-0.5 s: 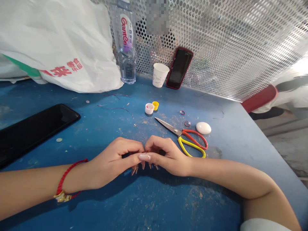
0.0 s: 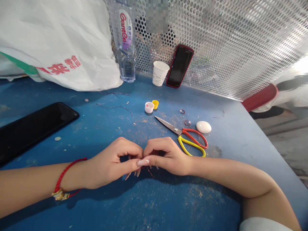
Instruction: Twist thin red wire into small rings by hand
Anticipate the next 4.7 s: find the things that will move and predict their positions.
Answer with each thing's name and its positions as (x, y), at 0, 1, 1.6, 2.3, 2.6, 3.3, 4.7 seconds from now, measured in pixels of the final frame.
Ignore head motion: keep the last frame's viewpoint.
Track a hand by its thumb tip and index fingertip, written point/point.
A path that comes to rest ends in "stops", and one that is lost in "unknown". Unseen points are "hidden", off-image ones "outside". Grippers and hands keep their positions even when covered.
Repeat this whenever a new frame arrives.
thin red wire: (144, 164) (145, 159) (145, 157) (146, 156) (144, 153) (144, 155) (148, 159)
left hand: (144, 159)/(134, 176) (142, 156)/(136, 171) (144, 153)/(140, 169) (144, 154)/(140, 168) (143, 149)/(136, 165) (142, 152)/(135, 168) (144, 156)/(141, 168)
right hand: (137, 167)/(146, 166) (140, 153)/(145, 161) (144, 147)/(150, 160) (142, 144)/(148, 158) (140, 147)/(147, 154) (140, 148)/(147, 155) (143, 144)/(150, 157)

